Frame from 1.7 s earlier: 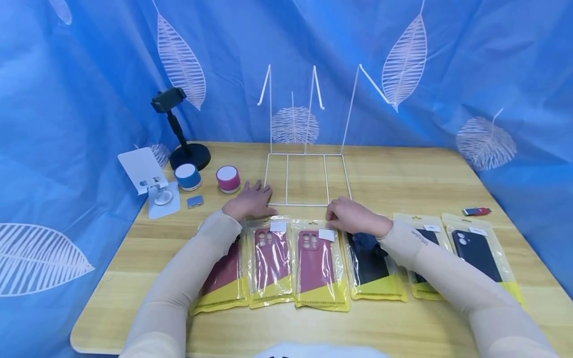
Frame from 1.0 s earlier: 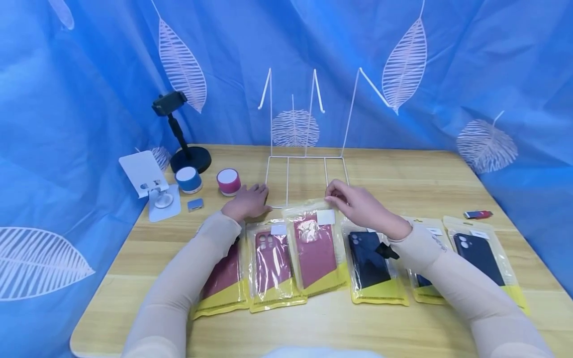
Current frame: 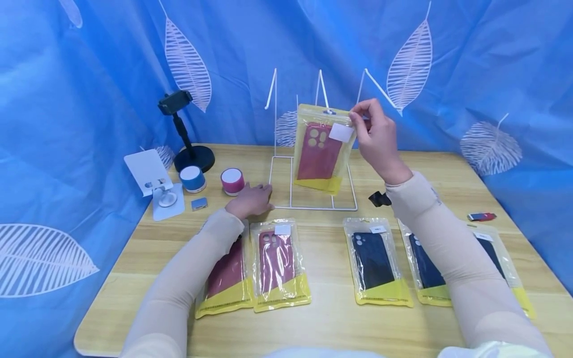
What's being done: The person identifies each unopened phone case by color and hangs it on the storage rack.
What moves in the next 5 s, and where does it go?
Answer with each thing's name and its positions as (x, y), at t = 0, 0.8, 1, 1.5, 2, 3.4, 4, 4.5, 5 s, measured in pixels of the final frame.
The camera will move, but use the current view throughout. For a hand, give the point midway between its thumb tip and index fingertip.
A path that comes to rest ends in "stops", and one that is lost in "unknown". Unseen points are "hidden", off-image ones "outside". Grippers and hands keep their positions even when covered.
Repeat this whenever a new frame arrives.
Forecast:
red phone case in yellow pouch: (321, 151) (317, 117) stops
black phone case in yellow pouch: (375, 262) (375, 262) (375, 262) (375, 262) (375, 262) (381, 171) (380, 143) (367, 128) (363, 116)
right hand: (355, 110) (341, 81) (339, 78) (351, 119) (370, 218) (414, 141) (418, 103) (398, 90) (388, 76)

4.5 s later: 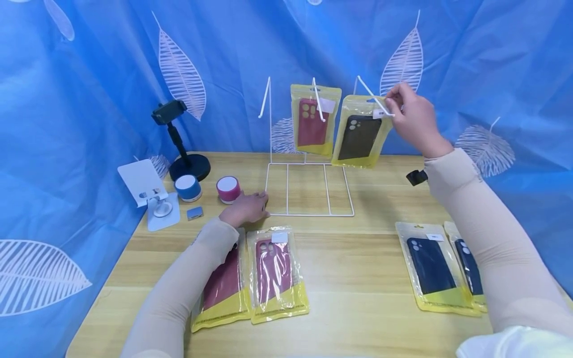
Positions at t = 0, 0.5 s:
black phone case in yellow pouch: (361, 134) (356, 122)
right hand: (390, 95) (380, 82)

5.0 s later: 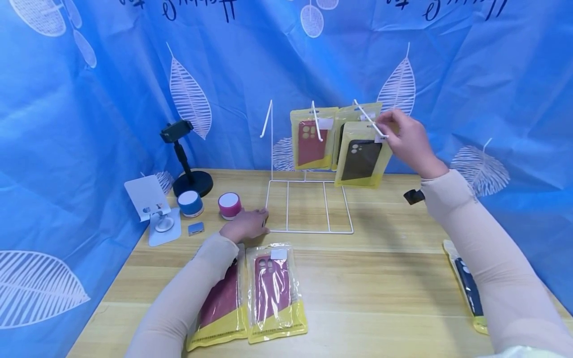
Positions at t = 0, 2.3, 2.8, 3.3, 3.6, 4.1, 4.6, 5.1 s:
black phone case in yellow pouch: (363, 156) (351, 142) stops
black phone case in yellow pouch: (470, 286) (470, 286) (480, 289) (472, 269) (445, 253) (394, 195) (374, 172) (376, 176)

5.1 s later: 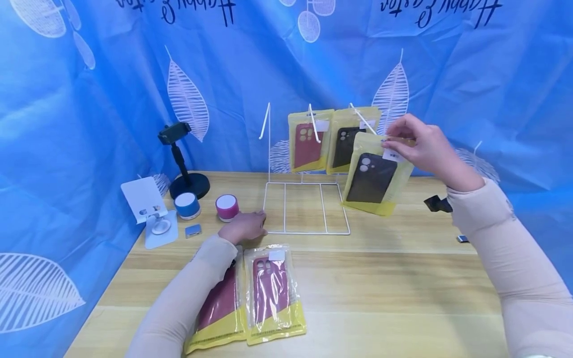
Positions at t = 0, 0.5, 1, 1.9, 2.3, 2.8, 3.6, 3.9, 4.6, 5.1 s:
black phone case in yellow pouch: (372, 176) (370, 174) (361, 161) (352, 147) stops
red phone case in yellow pouch: (271, 291) (271, 291) (271, 291) (271, 291) (271, 291) (271, 291) (271, 291) (271, 291) (272, 292) (286, 259)
left hand: (266, 223) (266, 224) (266, 223) (265, 224) (266, 223) (266, 223) (265, 230) (260, 246) (252, 255) (274, 217)
right hand: (390, 139) (384, 137) (373, 131) (362, 112) (372, 163) (338, 222) stops

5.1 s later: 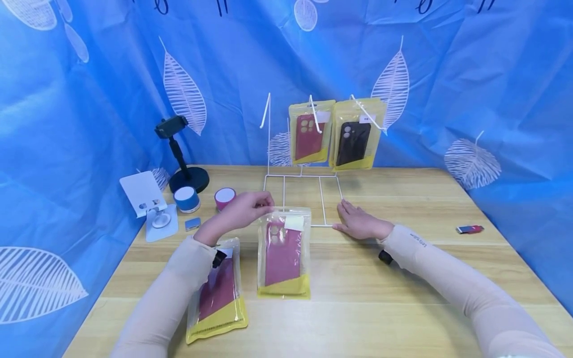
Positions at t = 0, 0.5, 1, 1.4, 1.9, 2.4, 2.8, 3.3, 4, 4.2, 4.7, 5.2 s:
red phone case in yellow pouch: (284, 253) (310, 186) (319, 171) (313, 154) (311, 142) (324, 137) stops
red phone case in yellow pouch: (218, 288) (218, 288) (218, 288) (218, 288) (218, 288) (218, 288) (218, 288) (218, 288) (225, 288) (226, 277) (260, 256) (310, 193)
left hand: (272, 211) (299, 146) (308, 128) (304, 119) (303, 107) (292, 120) (258, 187) (207, 248) (209, 249) (212, 239) (241, 217) (294, 157)

